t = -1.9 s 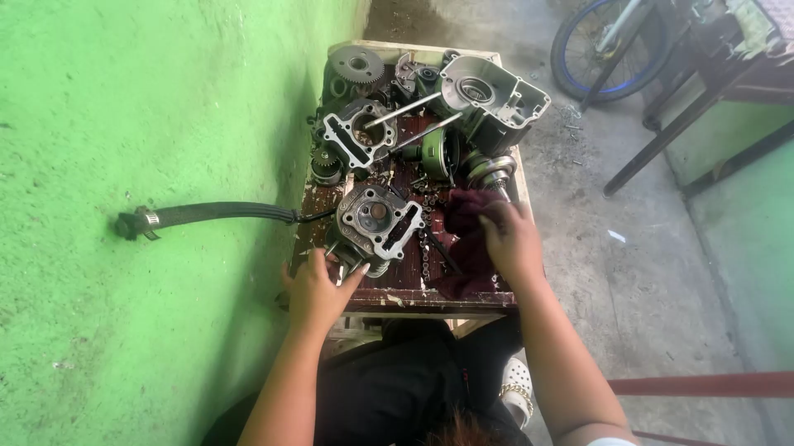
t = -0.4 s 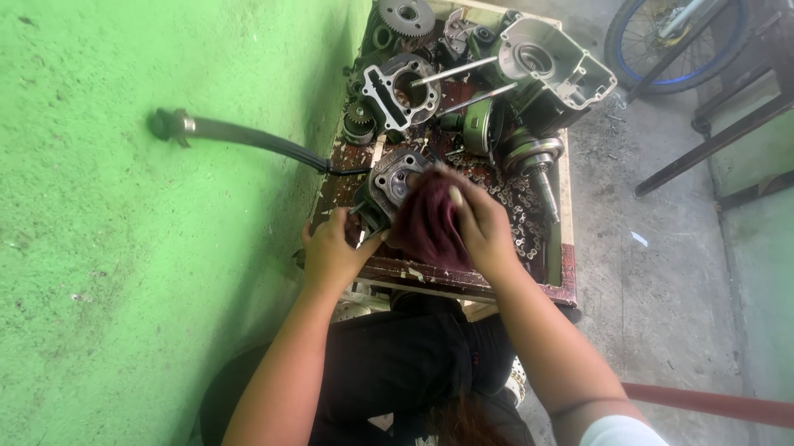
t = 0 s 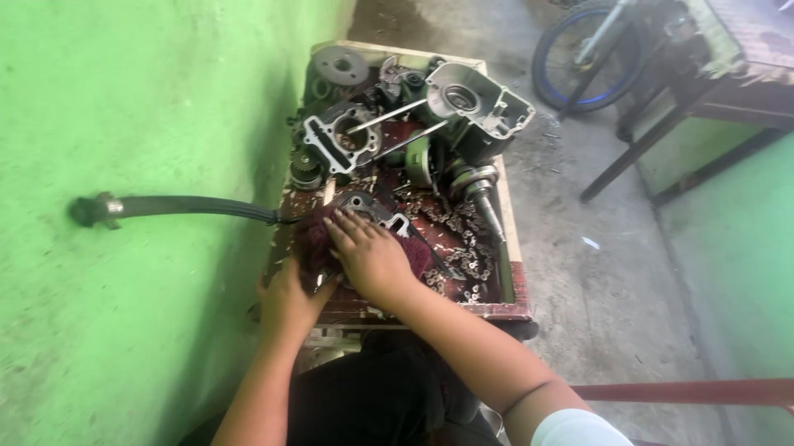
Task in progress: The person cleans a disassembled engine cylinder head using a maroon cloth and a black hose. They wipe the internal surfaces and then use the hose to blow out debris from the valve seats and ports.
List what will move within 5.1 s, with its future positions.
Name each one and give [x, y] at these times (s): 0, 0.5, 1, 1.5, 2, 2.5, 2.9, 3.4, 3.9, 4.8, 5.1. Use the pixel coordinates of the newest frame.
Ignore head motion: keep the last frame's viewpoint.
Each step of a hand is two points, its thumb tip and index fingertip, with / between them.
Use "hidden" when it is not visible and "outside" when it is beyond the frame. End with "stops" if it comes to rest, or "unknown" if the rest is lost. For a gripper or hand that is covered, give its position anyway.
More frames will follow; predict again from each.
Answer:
maroon cloth: [341, 244] [312, 267] [318, 275] [350, 262] [352, 255] [376, 243] [384, 258] [418, 248] [393, 245] [375, 222] [389, 235]
left hand: [338, 286]/[305, 274] [340, 285]/[307, 261] [338, 285]/[313, 264] [339, 286]/[312, 271] [338, 287]/[306, 262] [336, 286]/[312, 268] [332, 289]/[311, 261] [340, 284]/[306, 258] [337, 287]/[305, 261] stops
right hand: [331, 250]/[326, 219] [331, 253]/[325, 222] [347, 289]/[325, 276] [342, 234]/[342, 208] [338, 201]/[346, 185] [323, 199]/[326, 189] [356, 255]/[354, 226] [447, 208]/[441, 197] [352, 236]/[347, 205] [367, 245]/[359, 209] [378, 260]/[374, 242]

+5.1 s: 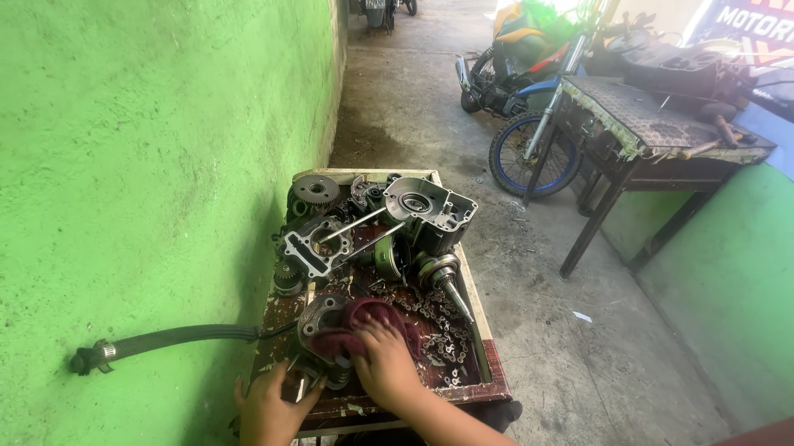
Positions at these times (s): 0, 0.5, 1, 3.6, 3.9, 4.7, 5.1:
maroon cloth: [366, 328] [344, 301] [349, 342] [349, 313] [376, 295] [343, 310] [377, 312]
right hand: [358, 354]/[353, 337] [334, 314]/[310, 282] [341, 417]/[339, 397] [354, 317]/[344, 315] [397, 293]/[387, 290] [332, 359]/[323, 323] [392, 314]/[382, 308]

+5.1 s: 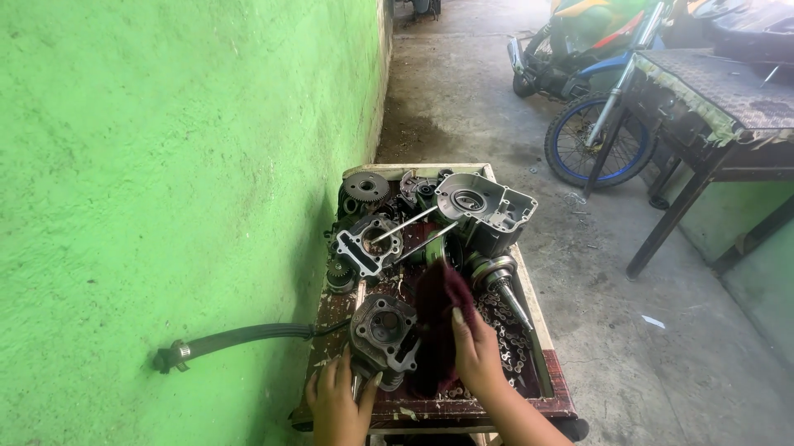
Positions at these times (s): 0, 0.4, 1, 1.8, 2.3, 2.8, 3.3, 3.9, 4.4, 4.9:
maroon cloth: [437, 320] [422, 320] [460, 331] stops
right hand: [450, 319]/[438, 312] [430, 322]/[423, 310] [505, 242]/[519, 254] [503, 230]/[489, 243] [493, 242]/[493, 235] [486, 249]/[503, 236] [485, 250]/[502, 237] [492, 240]/[487, 242] [493, 232]/[481, 238] [512, 232]/[502, 238]

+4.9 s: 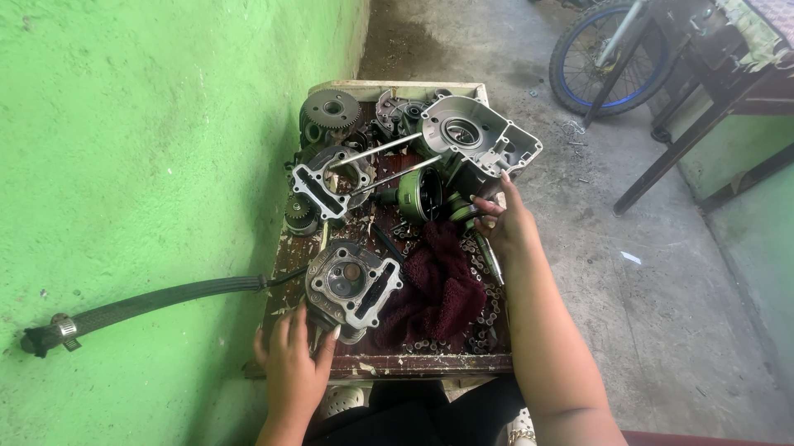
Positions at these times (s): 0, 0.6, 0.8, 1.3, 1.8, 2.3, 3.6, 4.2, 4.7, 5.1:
cylinder head with attached hose: [351, 287] [351, 287] [351, 287] [351, 287] [351, 287] [351, 287] [361, 285] [360, 286] [367, 298] [392, 294]
silver crankcase half with long studs: [479, 140] [477, 144] [475, 141] [469, 138] [468, 137] [465, 128] [484, 132] stops
left hand: [335, 335]/[303, 307] [336, 333]/[305, 307] [335, 335]/[305, 307] [334, 334]/[305, 308] [334, 332]/[304, 306] [338, 330]/[306, 304] [342, 332]/[311, 311] [355, 324]/[312, 317] [336, 342]/[315, 336] [346, 351]/[330, 320]
right hand: [508, 177]/[496, 183] [495, 179]/[532, 165] [486, 184]/[526, 163] [477, 183]/[523, 158] [452, 187]/[501, 151] [459, 185]/[485, 163] [476, 216]/[484, 198] [478, 216]/[482, 202] [477, 221]/[482, 204] [452, 273]/[452, 212]

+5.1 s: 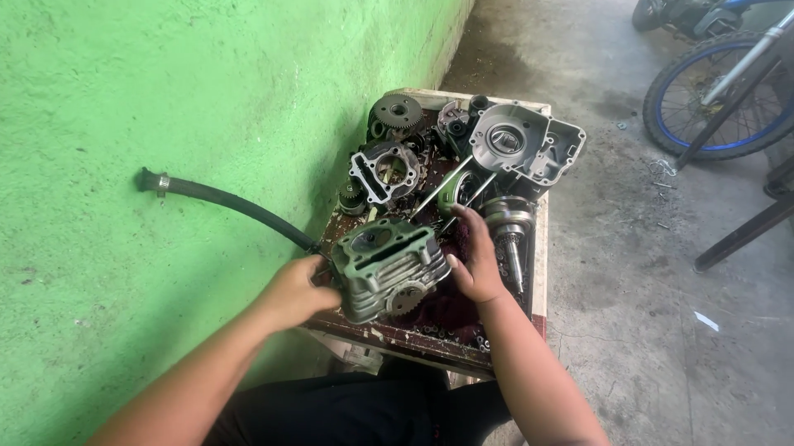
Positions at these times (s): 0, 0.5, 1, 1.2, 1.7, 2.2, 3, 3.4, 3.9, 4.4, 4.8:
cylinder head with attached hose: [388, 266] [382, 277] [391, 257] [388, 258] [388, 258] [388, 260] [388, 255] [372, 259] [351, 265] [334, 261] [334, 261]
left hand: [338, 304]/[335, 279] [330, 282]/[315, 286] [358, 197]/[332, 256] [355, 203]/[325, 256] [350, 205]/[328, 260] [347, 205]/[332, 265] [339, 221]/[327, 267] [329, 246]/[322, 290] [317, 256]/[315, 290] [283, 249]/[290, 262] [189, 283]/[196, 232]
right hand: [447, 261]/[462, 207] [429, 288]/[397, 269] [450, 241]/[393, 261] [450, 241]/[396, 260] [450, 237]/[393, 258] [449, 239]/[394, 259] [442, 230]/[396, 283] [418, 231]/[392, 286] [401, 237]/[407, 254] [426, 241]/[426, 249] [472, 208]/[463, 202]

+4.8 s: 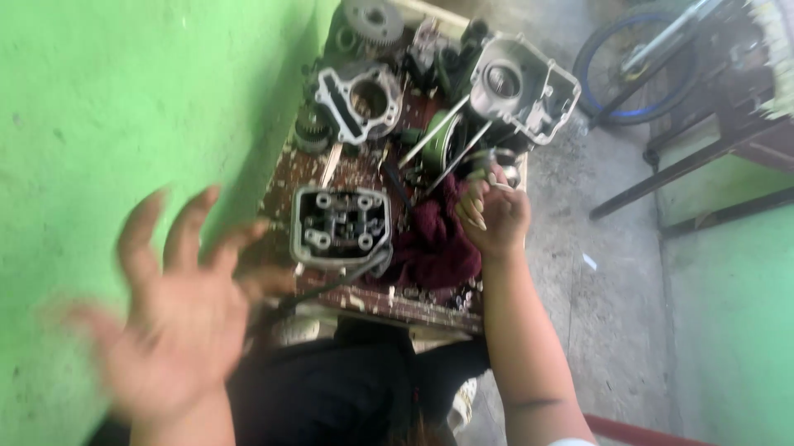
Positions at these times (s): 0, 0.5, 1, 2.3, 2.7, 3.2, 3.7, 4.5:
thin black chain guide strip: [398, 190] [398, 190] [398, 190] [398, 190] [398, 190] [422, 211] [482, 237] [465, 175]
right hand: [501, 191]/[494, 183] [514, 185]/[497, 176] [404, 223]/[411, 213] [408, 229]/[423, 216] [416, 233]/[429, 215] [427, 234]/[441, 220] [509, 227]/[526, 214] [472, 173]/[486, 163]

